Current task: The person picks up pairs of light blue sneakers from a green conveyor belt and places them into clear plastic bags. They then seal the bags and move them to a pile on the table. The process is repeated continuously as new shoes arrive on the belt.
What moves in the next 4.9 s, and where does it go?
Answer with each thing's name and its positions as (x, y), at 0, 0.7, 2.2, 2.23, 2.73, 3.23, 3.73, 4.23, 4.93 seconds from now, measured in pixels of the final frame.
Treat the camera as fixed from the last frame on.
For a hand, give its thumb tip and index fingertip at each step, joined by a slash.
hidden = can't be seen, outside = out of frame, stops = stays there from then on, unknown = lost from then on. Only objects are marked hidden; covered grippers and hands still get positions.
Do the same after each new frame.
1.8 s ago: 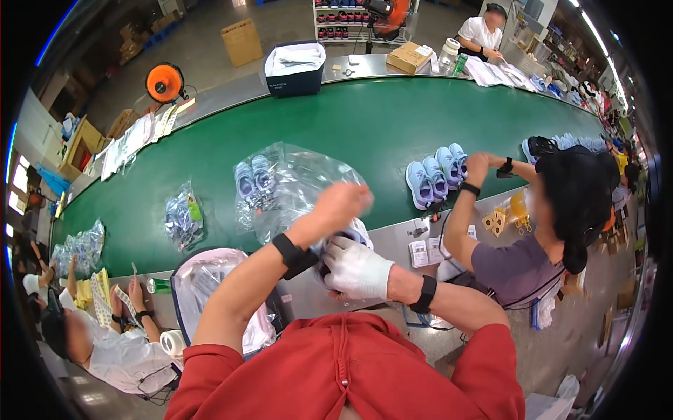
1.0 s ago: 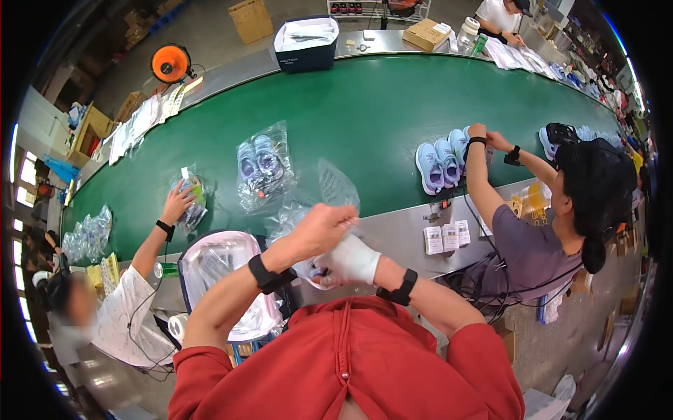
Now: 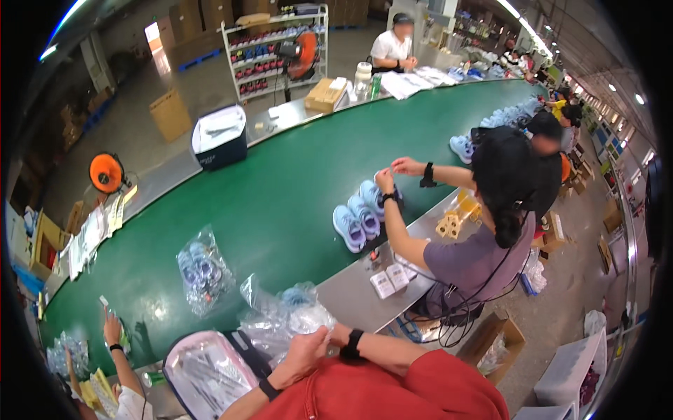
pair of light blue sneakers: (296, 304) (264, 249) (213, 264) stops
clear plastic bag: (282, 315) (255, 271) (216, 270) stops
pair of light blue sneakers: (355, 223) (355, 223) (355, 223) (355, 223) (355, 223) (355, 223) (318, 245) (316, 251) (299, 299)
clear plastic bag: hidden hidden (301, 304) (302, 303) (305, 291) (274, 308) (263, 301) (271, 310) (225, 288)
left hand: (315, 336)/(313, 334) (304, 294)/(299, 292) (229, 306)/(233, 305) (234, 306)/(239, 306) (308, 344)/(310, 341) (227, 320)/(228, 316) (243, 297)/(241, 289) (243, 278)/(243, 274) (271, 262)/(272, 262)
right hand: (292, 328)/(297, 321) (257, 291)/(256, 279) (289, 289)/(298, 289) (290, 290)/(297, 290) (285, 323)/(283, 318) (270, 336)/(269, 330) (314, 271)/(319, 253) (319, 266)/(326, 258) (299, 329)/(305, 314)

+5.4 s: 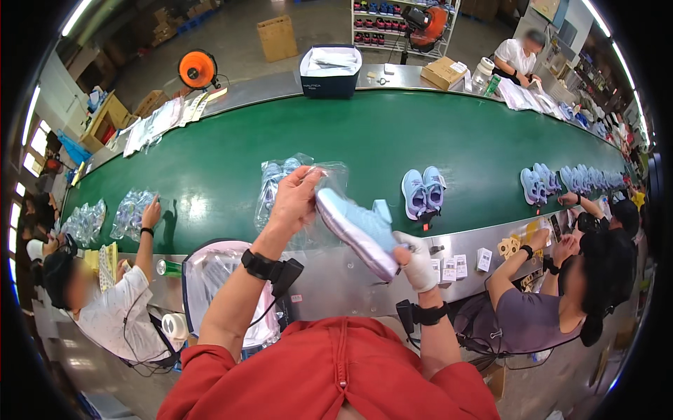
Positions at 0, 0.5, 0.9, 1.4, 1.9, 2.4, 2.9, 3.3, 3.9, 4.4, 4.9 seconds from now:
pair of light blue sneakers: (357, 231) (353, 255) (338, 274) (321, 291) (362, 237) (317, 162) (284, 167) stops
clear plastic bag: (321, 205) (337, 248) (339, 258) (325, 285) (360, 239) (325, 173) (286, 173) stops
stack of clear plastic bags: hidden hidden hidden hidden hidden hidden (235, 292) (240, 294) (243, 291) (233, 294) (266, 248)
left hand: (317, 172)/(323, 174) (375, 196)/(376, 193) (368, 223)/(366, 224) (368, 259)/(367, 257) (338, 234)/(342, 230) (308, 221)/(301, 202) (281, 295)/(271, 295) (268, 297)/(273, 297) (273, 296)/(270, 297) (199, 299)/(207, 302) (290, 214)/(304, 222)
right hand: (391, 247)/(387, 244) (348, 301)/(354, 288) (329, 311)/(330, 303) (331, 309)/(338, 301) (347, 266)/(346, 260) (309, 182)/(325, 173) (332, 291)/(337, 290) (326, 291)/(330, 290) (327, 297)/(331, 295) (346, 295)/(350, 294) (341, 247)/(333, 250)

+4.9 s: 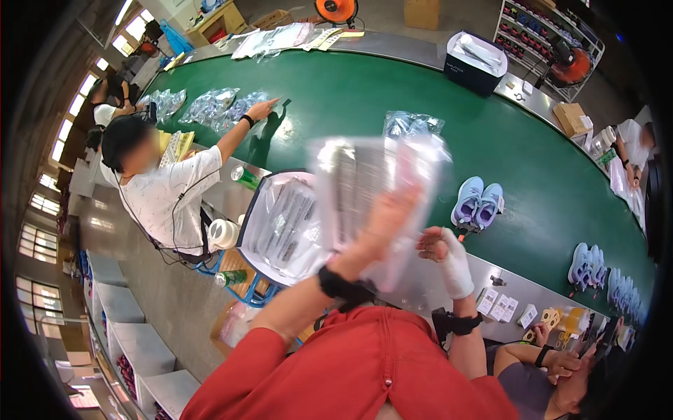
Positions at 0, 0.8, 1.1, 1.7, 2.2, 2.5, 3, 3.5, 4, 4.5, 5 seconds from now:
pair of light blue sneakers: (477, 204) (477, 204) (477, 204) (457, 197) (458, 204) (467, 221) (434, 229) (418, 235) (431, 232) (449, 147) (462, 162)
stack of clear plastic bags: (373, 205) (462, 220) (450, 232) (403, 165) (398, 175) (413, 181) (474, 187) (468, 230) (461, 235) (435, 157) (439, 200)
clear plastic bag: hidden (469, 262) (468, 246) (445, 190) (431, 202) (431, 243) (447, 220) (437, 231) (447, 236) (448, 152) (461, 169)
left hand: (414, 185)/(422, 198) (477, 226)/(475, 225) (448, 271)/(451, 265) (404, 164)/(400, 165) (399, 168)/(397, 167) (422, 174)/(422, 172) (480, 200)/(479, 196) (459, 256)/(463, 253) (451, 255)/(454, 255) (434, 175)/(431, 174) (440, 188)/(441, 185)
right hand: (442, 240)/(427, 236) (442, 262)/(448, 240) (445, 241)/(451, 220) (459, 202)/(467, 201) (458, 211)/(464, 212) (542, 244)/(508, 223) (416, 273)/(424, 262) (401, 251)/(404, 242) (408, 271)/(410, 267) (413, 167)/(416, 165) (448, 232)/(441, 235)

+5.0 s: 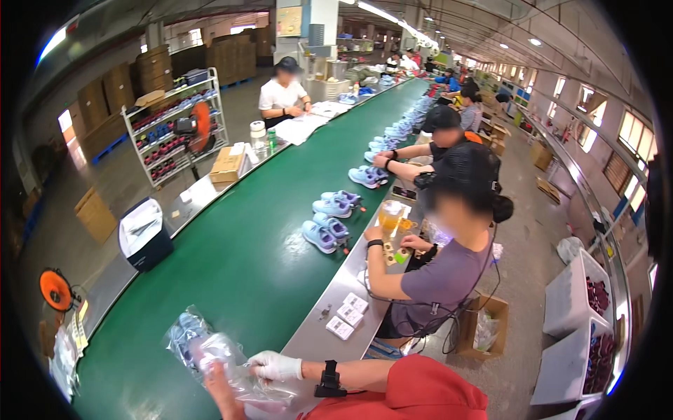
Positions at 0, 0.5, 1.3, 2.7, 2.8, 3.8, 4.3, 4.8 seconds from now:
stack of clear plastic bags: (226, 365) (253, 342) (248, 384) (287, 380) stops
clear plastic bag: (258, 394) (275, 381) (278, 390) hidden hidden hidden hidden (305, 386)
left hand: (215, 363)/(214, 357) (269, 366)/(268, 360) (247, 387)/(247, 389) (300, 373)/(298, 370) (301, 373)/(298, 370) (299, 378)/(297, 374) (299, 376)/(299, 374) (299, 388)/(297, 386)
right hand: (252, 370)/(256, 374) (264, 377)/(262, 370) (279, 396)/(274, 392) (310, 383)/(306, 379) (311, 383)/(306, 379) (311, 382)/(306, 377) (316, 381)/(310, 376) (296, 392)/(294, 389)

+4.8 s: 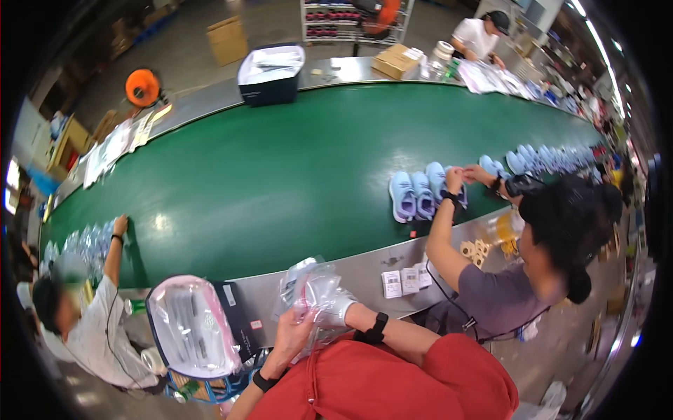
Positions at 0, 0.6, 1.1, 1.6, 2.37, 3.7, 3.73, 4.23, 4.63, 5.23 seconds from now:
stack of clear plastic bags: (308, 294) (303, 280) (292, 269) (300, 273) (280, 274) (269, 289) (268, 287) (278, 289) (290, 291) (295, 294)
clear plastic bag: (321, 313) (317, 308) (309, 303) (313, 302) (299, 306) (290, 315) (291, 313) (295, 323) (304, 326) (309, 328)
left hand: (315, 313)/(315, 308) (301, 291)/(301, 290) (294, 281)/(294, 278) (290, 300)/(299, 283) (270, 293)/(272, 282) (257, 293)/(260, 290) (256, 293)/(260, 290) (274, 297)/(278, 294) (290, 300)/(294, 300) (293, 305)/(298, 301)
right hand: (307, 311)/(308, 306) (315, 306)/(315, 303) (312, 310)/(311, 307) (304, 309)/(300, 305) (294, 315)/(292, 308) unknown

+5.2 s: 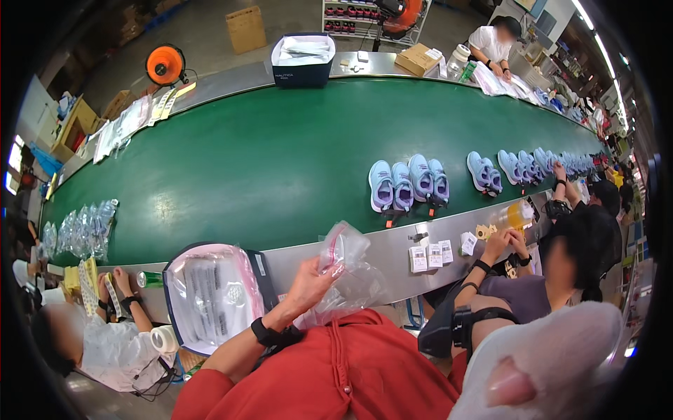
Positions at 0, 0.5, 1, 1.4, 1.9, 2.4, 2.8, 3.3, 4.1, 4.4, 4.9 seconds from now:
stack of clear plastic bags: (343, 256) (348, 257) (353, 255) (312, 222) (319, 212) (303, 185) (295, 185) (307, 180) (372, 218) (340, 190) (286, 185)
pair of light blue sneakers: (390, 186) (390, 186) (390, 186) (390, 186) (390, 186) (357, 195) (360, 184) (339, 222) (356, 225) (334, 212) (308, 166)
clear plastic bag: (354, 291) (358, 291) (362, 291) (325, 265) (339, 246) (317, 214) (312, 220) (312, 230) (360, 226) (328, 215) (304, 171)
left hand: (341, 266)/(344, 265) (348, 268)/(348, 266) (352, 261)/(351, 261) (302, 227)/(306, 226) (298, 217)/(299, 212) (295, 188)/(290, 187) (284, 196)/(284, 195) (314, 194)/(313, 193) (354, 248)/(357, 239) (338, 218)/(336, 213) (284, 176)/(287, 175)
right hand: outside outside outside (352, 269)/(343, 260) (328, 255)/(328, 253) (348, 218)/(357, 212) (366, 191)/(370, 195) (351, 236)/(357, 230) (333, 243)/(336, 238) (303, 221)/(301, 216) (291, 233)/(295, 241)

